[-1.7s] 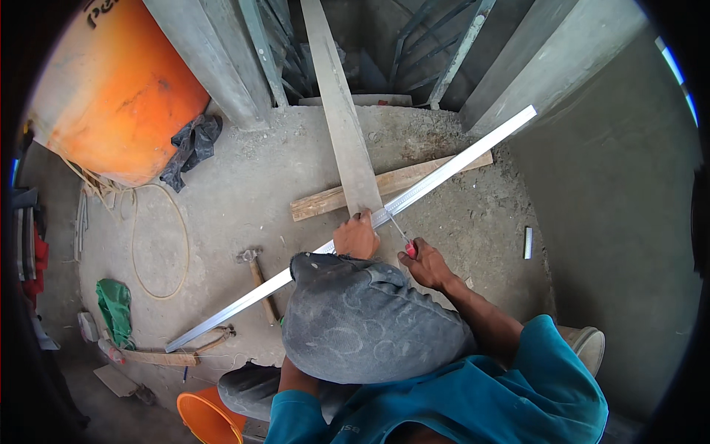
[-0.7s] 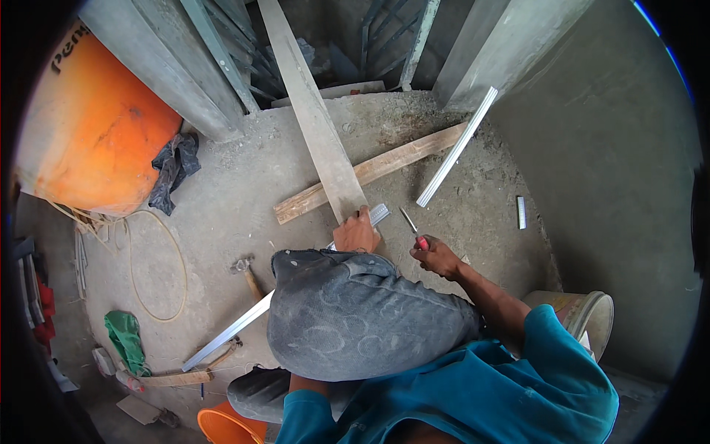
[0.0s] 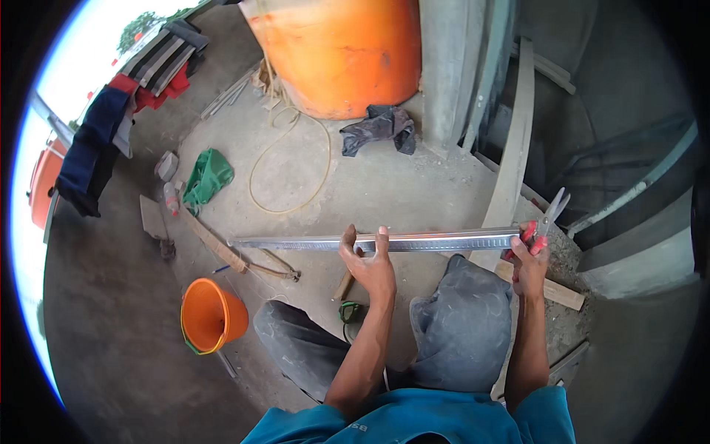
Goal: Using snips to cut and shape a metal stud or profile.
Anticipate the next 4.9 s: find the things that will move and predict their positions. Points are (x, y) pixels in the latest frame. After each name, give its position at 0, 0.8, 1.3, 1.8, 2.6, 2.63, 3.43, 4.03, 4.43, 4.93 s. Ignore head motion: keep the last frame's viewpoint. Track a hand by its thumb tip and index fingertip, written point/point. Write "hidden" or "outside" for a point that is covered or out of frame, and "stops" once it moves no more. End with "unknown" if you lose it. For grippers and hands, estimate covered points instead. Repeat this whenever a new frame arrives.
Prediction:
long silver metal profile: (390, 242) (312, 177) (310, 211) (327, 218) (340, 226) stops
red-handled tin snips: (543, 226) (408, 229) (405, 263) (407, 298) (406, 294) (407, 294) (404, 298) stops
left hand: (401, 233)/(363, 218) (351, 187)/(341, 186) (334, 228)/(333, 228) (341, 232)/(356, 237) (365, 235)/(365, 238) stops
right hand: (515, 239)/(523, 227) (387, 243)/(397, 222) (397, 277)/(398, 277) (403, 313)/(407, 311) (401, 308)/(406, 309) (401, 307)/(406, 308) (399, 310)/(405, 314) stops

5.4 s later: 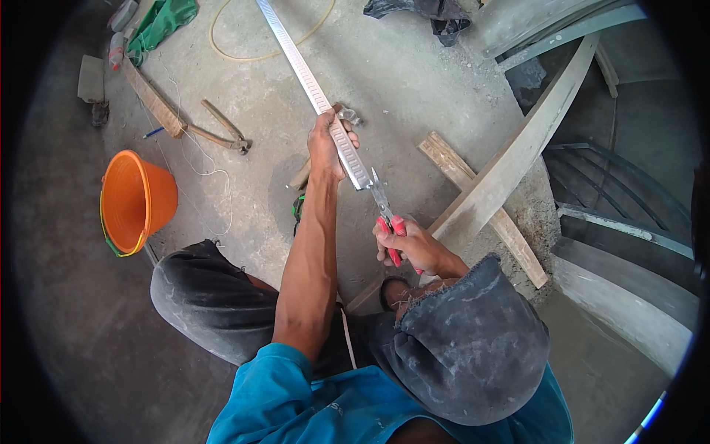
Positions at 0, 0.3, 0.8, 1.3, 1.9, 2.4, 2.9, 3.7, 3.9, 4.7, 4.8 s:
long silver metal profile: (315, 92) (311, 94) (311, 96) (311, 99) (312, 100) (311, 98) (310, 100) (307, 100) (309, 103) stops
red-handled tin snips: (387, 215) (382, 217) (379, 218) (380, 221) (375, 222) (373, 221) (373, 223) (381, 227) (381, 222) stops
left hand: (331, 110)/(341, 107) (327, 111)/(338, 107) (323, 112)/(335, 108) (320, 115)/(331, 114) (323, 118)/(334, 115) (320, 119)/(334, 114) (318, 121)/(333, 116) (309, 116)/(325, 120) stops
right hand: (380, 232)/(380, 237) (373, 233)/(377, 240) (371, 237)/(373, 242) (372, 242)/(375, 241) (365, 236)/(371, 244) (362, 234)/(374, 246) (362, 235)/(370, 247) (373, 244)/(373, 243) (372, 239)/(371, 241) stops

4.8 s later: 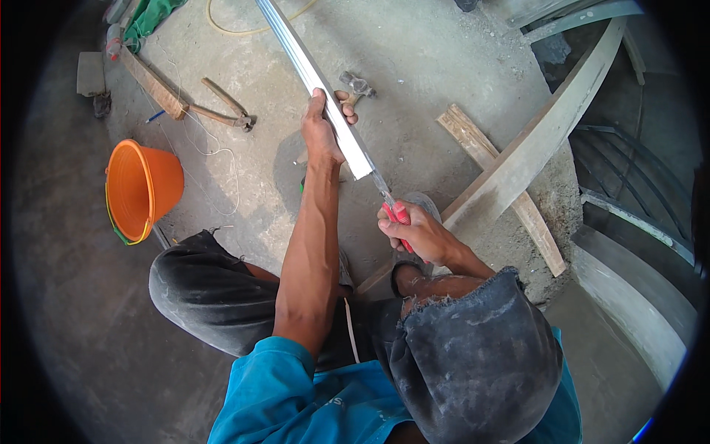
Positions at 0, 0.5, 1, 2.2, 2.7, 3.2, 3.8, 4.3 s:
right hand: (380, 222)/(385, 225) (378, 219)/(389, 229) (377, 220)/(390, 229) (382, 229)/(379, 228) (378, 221)/(383, 222) (376, 221)/(382, 225) (394, 231)/(381, 212) (389, 226)/(384, 218)

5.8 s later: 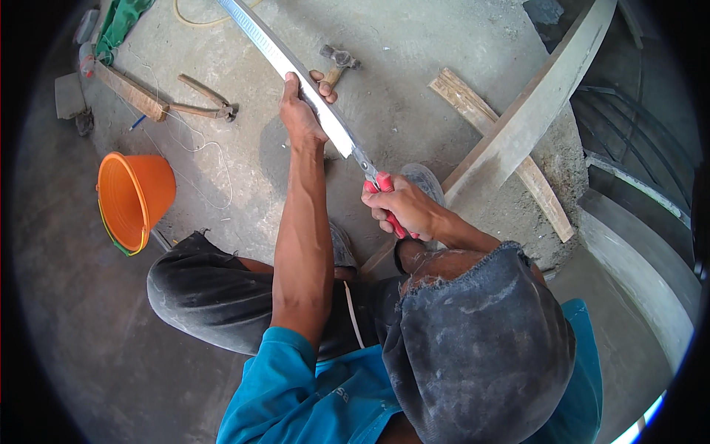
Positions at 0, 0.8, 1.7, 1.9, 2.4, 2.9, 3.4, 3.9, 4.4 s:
long silver metal profile: (288, 67) (273, 50) (253, 46) (258, 46) (259, 44) (260, 42) (269, 45) (268, 53) (278, 56)
red-handled tin snips: (374, 178) (421, 168) (364, 143) (369, 133) (353, 69) (412, 109) (425, 111) (399, 180) (390, 176)
left hand: (286, 74)/(312, 73) (268, 69)/(296, 57) (254, 65)/(277, 52) (259, 64)/(280, 50) (264, 67)/(284, 56) (267, 62)/(290, 54) (280, 63)/(312, 64) (268, 76)/(298, 65) (280, 75)/(313, 70)
right hand: (366, 196)/(373, 199) (402, 197)/(405, 188) (353, 148)/(348, 114) (360, 145)/(348, 108) (345, 121)/(347, 106) (377, 139)/(375, 127) (390, 128)/(392, 116) (393, 201)/(400, 190) (382, 196)/(399, 188)

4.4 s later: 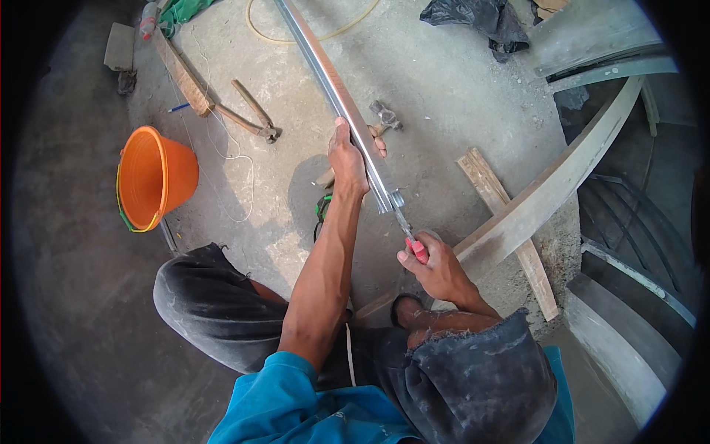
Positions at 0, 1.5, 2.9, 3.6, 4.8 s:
long silver metal profile: (339, 100) (333, 94) (343, 104) (342, 115) (328, 110)
red-handled tin snips: (410, 238) (415, 246) (408, 204) (406, 166) (412, 152)
left hand: (337, 119)/(366, 124) (331, 116)/(360, 112) (354, 111)/(367, 127) (342, 110)/(359, 126) (321, 107)/(340, 112)
right hand: (400, 254)/(414, 250) (407, 264)/(409, 268) (406, 199)/(399, 182) (397, 194)/(392, 156) (406, 187)/(408, 171)

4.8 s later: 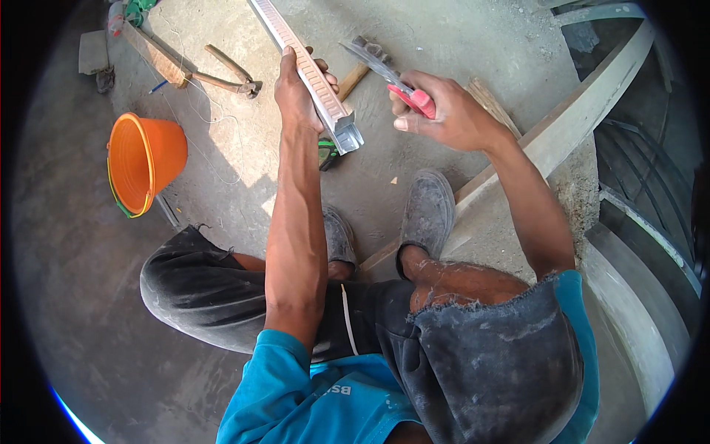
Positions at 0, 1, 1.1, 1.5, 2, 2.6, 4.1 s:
long silver metal profile: (297, 52) (314, 50) (312, 45) (290, 11) outside outside (222, 5)
red-handled tin snips: (399, 84) (405, 110) (403, 118) (445, 122) (361, 80) (339, 87) (366, 62)
left hand: (288, 51)/(313, 52) (329, 43)/(331, 59) (326, 41)/(329, 56) (303, 4)/(322, 21) outside outside outside/(250, 7)
right hand: (397, 125)/(398, 106) (390, 125)/(392, 95) (392, 125)/(393, 97) (418, 139)/(417, 124) (327, 112)/(339, 86) (311, 125)/(326, 97) (373, 102)/(378, 44)

